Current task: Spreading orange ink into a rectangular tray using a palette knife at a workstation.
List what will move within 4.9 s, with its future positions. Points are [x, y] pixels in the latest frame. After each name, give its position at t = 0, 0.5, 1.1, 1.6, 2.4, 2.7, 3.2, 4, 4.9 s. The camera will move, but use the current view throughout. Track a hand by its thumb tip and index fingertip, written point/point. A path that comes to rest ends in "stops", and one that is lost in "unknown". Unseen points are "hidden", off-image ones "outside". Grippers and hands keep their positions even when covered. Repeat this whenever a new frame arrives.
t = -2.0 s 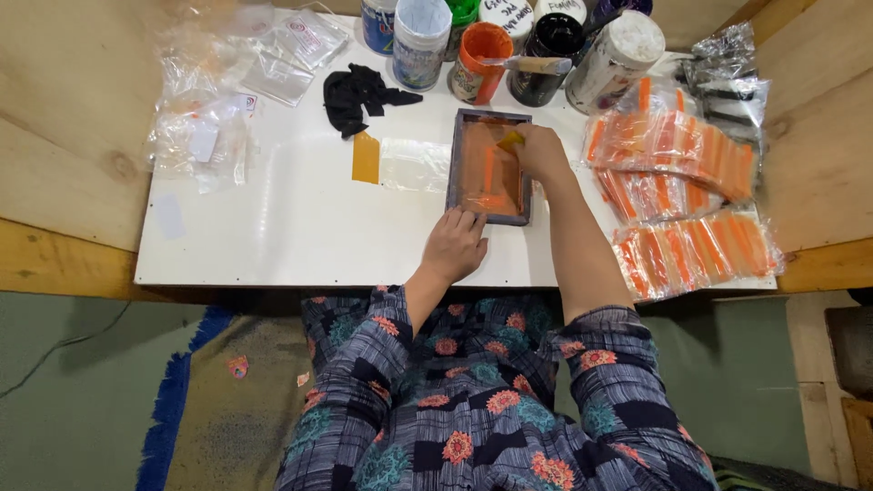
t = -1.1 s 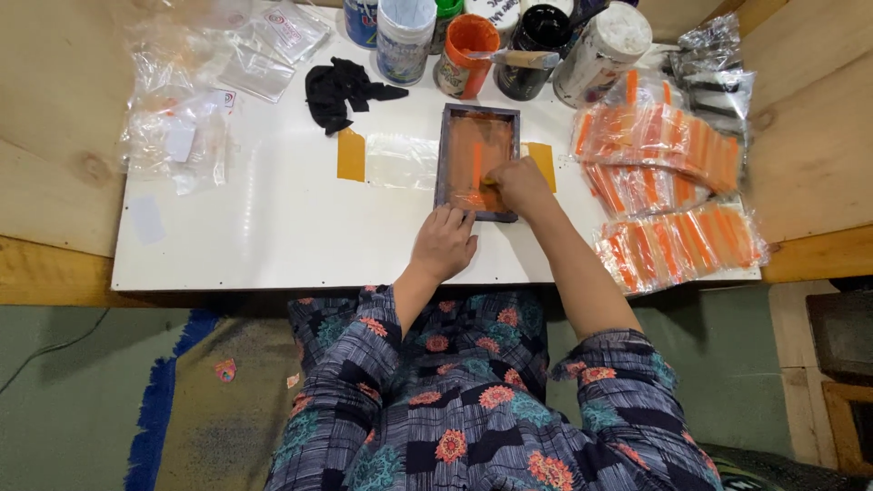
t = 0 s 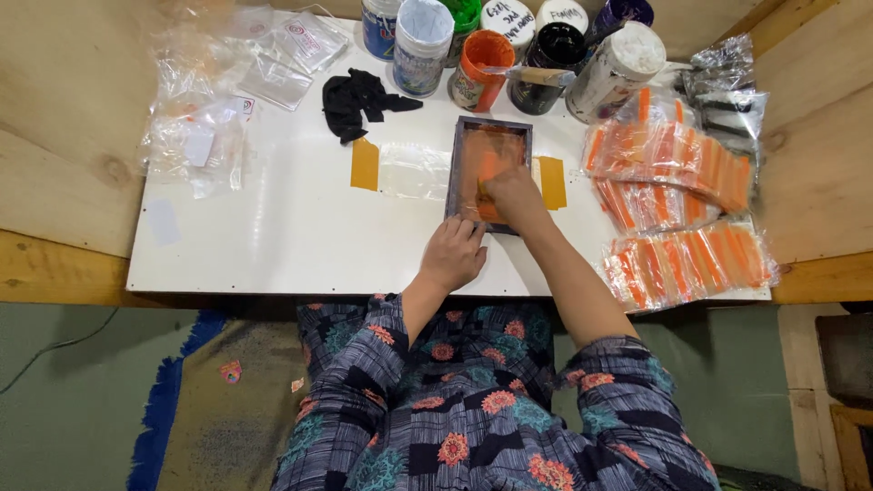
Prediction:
small yellow squeegee: [486, 195] [488, 137] [483, 182] [483, 204] [500, 136] [495, 135] [490, 153] [487, 201] [491, 143]
right hand: [495, 191]/[491, 192] [499, 138]/[494, 142] [489, 186]/[486, 187] [488, 208]/[484, 205] [506, 143]/[503, 136] [501, 142]/[497, 136] [495, 156]/[493, 159] [493, 203]/[484, 200] [499, 145]/[494, 148]

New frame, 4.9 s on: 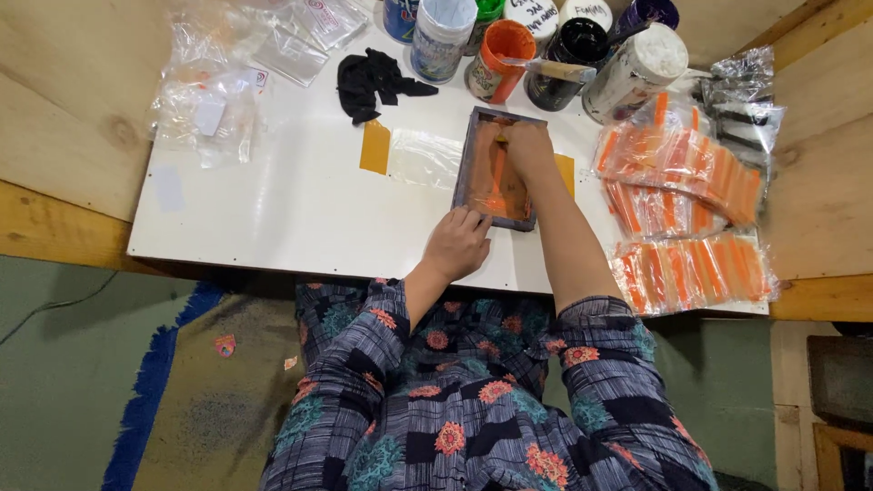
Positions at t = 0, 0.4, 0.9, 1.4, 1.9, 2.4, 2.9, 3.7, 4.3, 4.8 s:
small yellow squeegee: [502, 136] [497, 166] [491, 187] [511, 151] [491, 139] [486, 175] [479, 170] [493, 130] [491, 189] [524, 137]
right hand: [511, 139]/[504, 142] [501, 176]/[496, 174] [500, 190]/[493, 189] [516, 155]/[517, 151] [499, 137]/[483, 138] [490, 175]/[486, 173] [483, 159]/[479, 160] [503, 128]/[498, 133] [500, 185]/[489, 187] [527, 143]/[523, 138]

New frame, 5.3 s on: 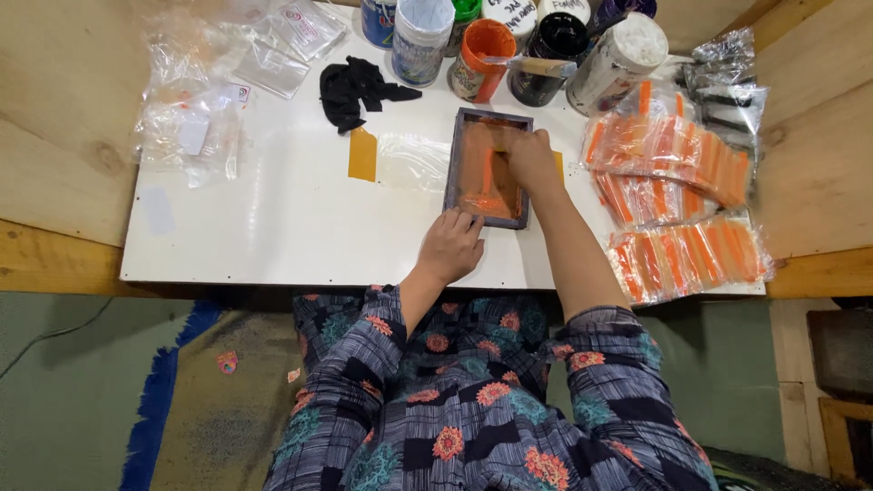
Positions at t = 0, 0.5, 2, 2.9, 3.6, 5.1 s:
small yellow squeegee: [503, 153] [496, 200] [504, 200] [489, 143] [483, 203] [496, 213]
right hand: [511, 148]/[507, 149] [502, 195]/[496, 199] [509, 198]/[508, 201] [496, 142]/[494, 145] [488, 199]/[485, 197] [504, 217]/[498, 206]

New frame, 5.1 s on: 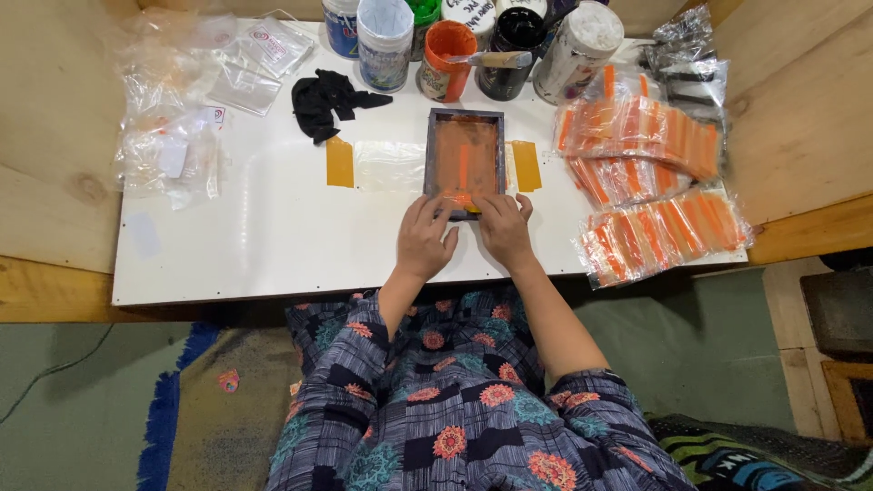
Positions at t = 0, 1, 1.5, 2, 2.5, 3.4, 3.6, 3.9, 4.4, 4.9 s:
gray rectangular screen-printing frame with orange mesh: [465, 164] [465, 164] [465, 164] [465, 164] [466, 160] [466, 158] [466, 158] [469, 156] [488, 152] [555, 153]
small yellow squeegee: [473, 207] [482, 209] [482, 209] [482, 209] [485, 207] [487, 207] [487, 208] [491, 206] [509, 205] [567, 211]
left hand: [457, 227]/[451, 205] [422, 184]/[417, 164] [422, 184]/[417, 164] [423, 184]/[417, 165] [421, 185]/[417, 164] [422, 183]/[417, 163] [422, 185]/[417, 164] [422, 184]/[416, 164] [422, 184]/[414, 164] [417, 184]/[409, 169]
right hand: [480, 210]/[473, 199] [500, 187]/[510, 182] [494, 190]/[507, 183] [498, 190]/[504, 182] [499, 190]/[505, 184] [499, 190]/[504, 185] [499, 191]/[505, 185] [502, 188]/[506, 183] [518, 185]/[519, 178] [579, 193]/[580, 187]

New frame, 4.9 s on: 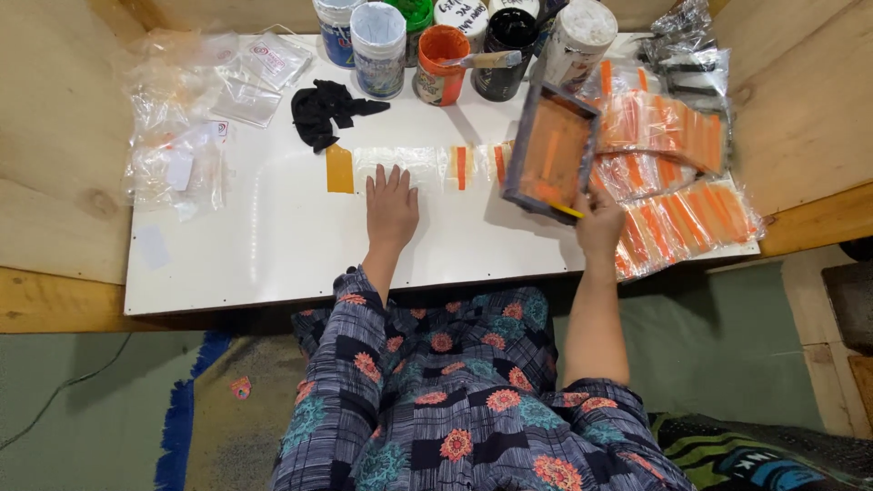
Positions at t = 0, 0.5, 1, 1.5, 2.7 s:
gray rectangular screen-printing frame with orange mesh: [552, 153] [425, 163] [417, 165] stops
small yellow squeegee: [567, 210] [451, 210] [440, 209] stops
left hand: [415, 189]/[407, 174] [396, 206]/[390, 192] [388, 203]/[381, 196] stops
right hand: [578, 191]/[580, 185] [460, 191]/[463, 178] [457, 197]/[461, 184] [457, 216]/[453, 211] [463, 220]/[458, 217]

